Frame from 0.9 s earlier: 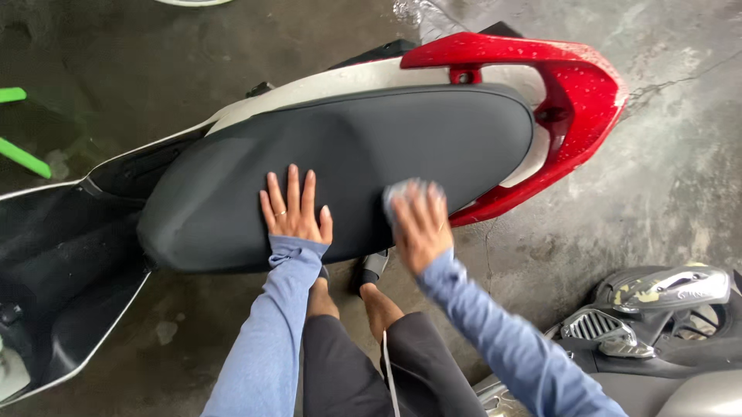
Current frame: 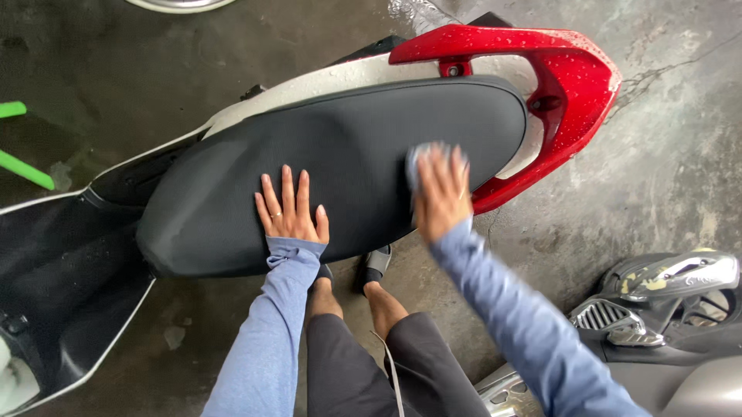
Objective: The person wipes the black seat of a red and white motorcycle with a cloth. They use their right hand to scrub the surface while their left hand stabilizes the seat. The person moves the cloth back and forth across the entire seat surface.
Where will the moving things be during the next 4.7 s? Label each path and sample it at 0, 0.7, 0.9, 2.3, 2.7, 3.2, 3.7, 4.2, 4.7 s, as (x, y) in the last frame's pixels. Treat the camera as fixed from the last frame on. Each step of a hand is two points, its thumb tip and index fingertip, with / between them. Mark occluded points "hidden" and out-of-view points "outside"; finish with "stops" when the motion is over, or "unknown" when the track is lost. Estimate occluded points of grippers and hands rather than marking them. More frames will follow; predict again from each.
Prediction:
small gray-blue cloth: (429, 166) (463, 176) (501, 112) (323, 133) (351, 150) (413, 168) (432, 158) (418, 190) (489, 137)
right hand: (415, 190)/(417, 160) (460, 176)/(474, 145) (489, 124)/(507, 91) (321, 141)/(303, 117) (350, 174)/(336, 149) (400, 194)/(401, 163) (417, 182)/(420, 149) (408, 200)/(409, 170) (467, 156)/(476, 126)

